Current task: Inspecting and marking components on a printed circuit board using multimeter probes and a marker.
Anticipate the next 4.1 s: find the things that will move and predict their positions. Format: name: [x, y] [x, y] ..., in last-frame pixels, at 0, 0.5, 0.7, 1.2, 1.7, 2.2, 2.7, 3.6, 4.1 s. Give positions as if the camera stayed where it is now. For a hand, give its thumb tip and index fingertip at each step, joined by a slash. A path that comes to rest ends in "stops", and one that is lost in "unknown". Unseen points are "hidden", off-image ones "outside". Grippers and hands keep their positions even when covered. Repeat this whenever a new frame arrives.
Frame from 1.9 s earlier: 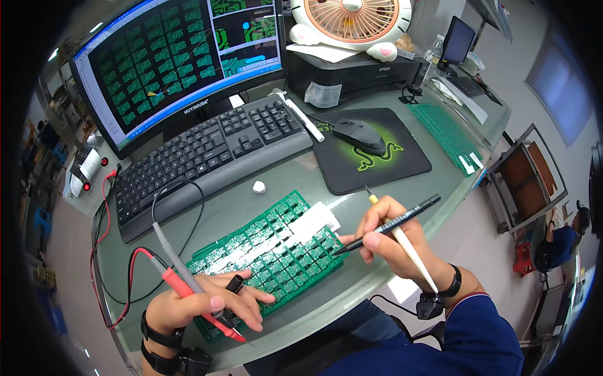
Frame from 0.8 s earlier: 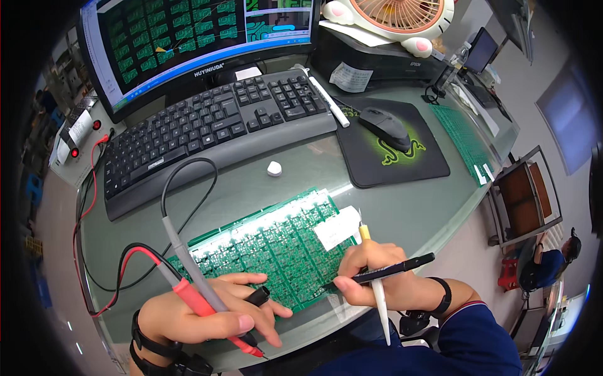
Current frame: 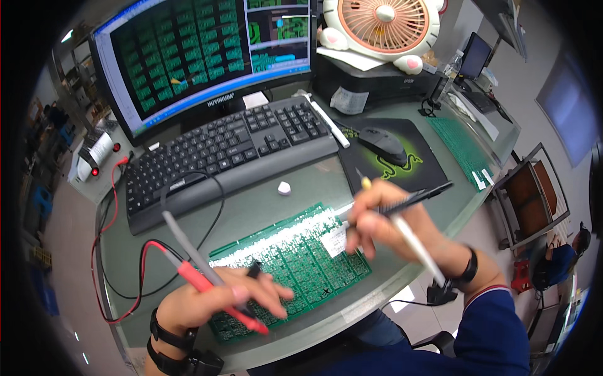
black marker pen: [399, 206] [305, 152] [328, 156] [367, 159] [370, 162] [369, 163] [367, 162] [360, 211] [365, 236]
white craft knife with yellow collar: [405, 230] [317, 157] [341, 165] [379, 177] [383, 181] [381, 181] [379, 180] [378, 215] [378, 234]
red multimeter probe: [215, 294] [162, 227] [165, 225] [170, 225] [163, 234] [199, 257] [199, 257] [192, 259] [195, 264]
grey multimeter probe: [203, 264] [144, 215] [146, 213] [150, 213] [142, 221] [180, 229] [180, 228] [179, 235] [179, 238]
black marker cap: [253, 271] hidden hidden hidden [174, 226] [220, 233] stops
left hand: [242, 291]/[280, 313] [161, 202]/[190, 198] [165, 201]/[193, 197] [168, 200]/[197, 200] [161, 209]/[201, 221] [215, 241]/[241, 270] [215, 241]/[240, 269] [210, 247]/[232, 274] [208, 252]/[231, 278]
right hand: [359, 222]/[359, 226] [304, 151]/[299, 148] [307, 151]/[310, 153] [340, 152]/[336, 159] [341, 155]/[338, 160] [340, 156]/[337, 161] [339, 155]/[335, 161] [352, 220]/[347, 214] [339, 247]/[337, 243]

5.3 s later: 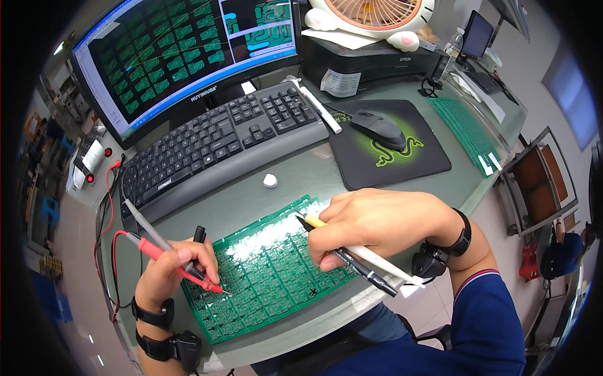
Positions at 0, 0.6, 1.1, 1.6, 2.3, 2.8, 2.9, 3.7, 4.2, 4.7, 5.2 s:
green circuit board panel: [271, 273] [271, 273] [271, 273] [271, 273] [271, 273] [271, 273] [271, 273] [271, 273] [271, 273] [271, 273] [265, 260]
black marker pen: [351, 260] [347, 260] [328, 275] [327, 270] [324, 272] [343, 257] [334, 226] [317, 226] [313, 227] [331, 261] [348, 256]
white craft knife with yellow collar: [363, 252] [359, 252] [343, 271] [343, 268] [336, 267] [354, 263] [355, 235] [328, 244] [325, 245] [349, 267] [365, 259]
red multimeter probe: [177, 265] [177, 266] [184, 266] [186, 261] [176, 264] [177, 265] [177, 263] [178, 263] [177, 264] [135, 273] [221, 347]
grey multimeter probe: [160, 241] [161, 241] [164, 235] [166, 230] [159, 236] [162, 238] [161, 237] [162, 237] [162, 238] [122, 264] [251, 348]
black marker cap: [199, 235] [199, 236] [204, 236] [203, 232] [197, 234] [200, 235] [200, 235] [201, 235] [201, 235] [139, 215] [215, 296]
left hand: [187, 253]/[214, 279] [188, 251]/[214, 279] [197, 252]/[223, 279] [197, 247]/[223, 274] [189, 248]/[216, 275] [191, 251]/[219, 279] [192, 251]/[218, 280] [192, 252]/[218, 280] [192, 252]/[218, 280] [169, 242]/[185, 240] [227, 314]/[246, 286]
right hand: [334, 258]/[331, 256] [327, 267]/[331, 256] [313, 291]/[308, 279] [313, 288]/[305, 276] [308, 289]/[302, 276] [313, 298]/[292, 275] [304, 248]/[302, 255] [288, 253]/[300, 239] [285, 256]/[298, 240] [332, 279]/[323, 259] [340, 269]/[340, 247]

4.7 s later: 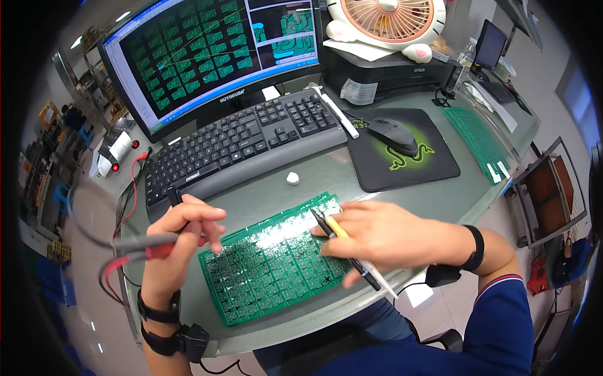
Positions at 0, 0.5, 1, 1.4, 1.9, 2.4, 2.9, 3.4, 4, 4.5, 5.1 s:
green circuit board panel: [278, 263] [288, 249] [262, 244] [260, 246] [260, 246] [268, 256] [286, 301] [292, 309] [288, 296] [259, 272] [262, 271]
black marker pen: [347, 252] [363, 247] [374, 195] [340, 205] [340, 206] [457, 135] [338, 245] [314, 246] [311, 208] [334, 242] [330, 251]
white craft knife with yellow collar: [363, 258] [377, 250] [381, 207] [346, 215] [346, 216] [474, 155] [363, 262] [348, 262] [342, 208] [341, 252] [338, 257]
red multimeter probe: [165, 250] [239, 324] [191, 218] [190, 220] [190, 220] [211, 344] [238, 361] [224, 364] [142, 330] [201, 240] [208, 240]
grey multimeter probe: [154, 241] [267, 326] [210, 208] [206, 212] [206, 212] [246, 347] [283, 372] outside [188, 325] [216, 227] [223, 228]
black marker cap: [175, 197] [241, 276] hidden hidden hidden hidden [265, 359] [242, 353] [196, 278] hidden hidden
left hand: [201, 224]/[217, 223] [248, 294]/[270, 266] [230, 243]/[232, 232] [229, 243]/[236, 232] [228, 243]/[235, 232] [212, 300]/[229, 279] [248, 343]/[272, 325] [235, 349]/[266, 328] [222, 329]/[229, 302] [238, 263]/[235, 263] [242, 263]/[240, 263]
right hand: [346, 269]/[339, 249] [355, 258]/[356, 238] [326, 206]/[339, 191] [301, 214]/[317, 200] [301, 214]/[317, 201] [444, 113]/[439, 124] [310, 279]/[322, 261] [292, 282]/[306, 269] [281, 244]/[293, 246] [301, 262]/[313, 249] [302, 265]/[314, 253]

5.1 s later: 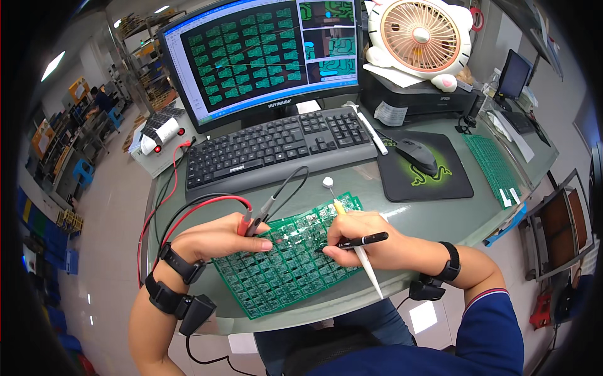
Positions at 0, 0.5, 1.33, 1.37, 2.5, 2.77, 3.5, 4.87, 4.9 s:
green circuit board panel: [287, 260] [287, 260] [309, 254] [309, 260] stops
black marker pen: [354, 243] [352, 241] [422, 132] [418, 132] [293, 197] [297, 201] [371, 200] stops
white craft knife with yellow collar: [360, 249] [359, 248] [439, 152] [435, 152] [324, 218] [321, 228] [368, 263] stops
red multimeter probe: [245, 224] [244, 224] [263, 310] [244, 312] [229, 262] [241, 259] [259, 277] [267, 269] [268, 270]
grey multimeter probe: [261, 215] [260, 216] [287, 316] [264, 299] [227, 240] [235, 237] [266, 260] [271, 253] [272, 253]
black marker cap: hidden hidden [262, 270] [250, 257] [264, 241] [269, 236] [394, 211] stops
left hand: [274, 248]/[269, 249] [272, 247]/[264, 251] [290, 300]/[295, 271] [286, 293]/[289, 263] [239, 252]/[251, 294] [248, 247]/[271, 283] [279, 274]/[292, 308] [289, 263]/[301, 286] [288, 264]/[301, 286]
right hand: [328, 253]/[341, 243] [328, 250]/[340, 243] [414, 123]/[411, 129] [409, 125]/[405, 130] [273, 221]/[279, 215] [277, 216]/[288, 213] [340, 276]/[335, 255] [343, 264]/[345, 256] [342, 264]/[345, 257]

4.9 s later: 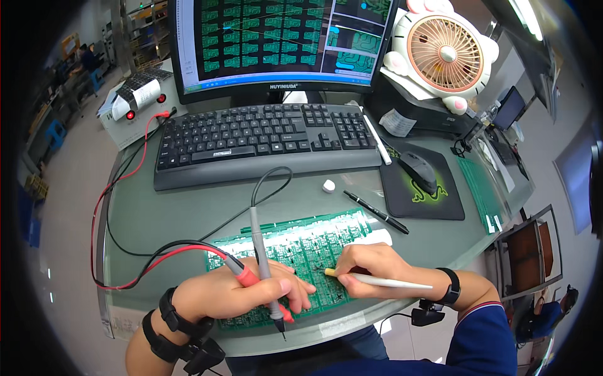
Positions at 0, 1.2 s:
white craft knife with yellow collar: [375, 281] [383, 256]
right hand: [340, 281]/[346, 274] [327, 265]/[347, 259]

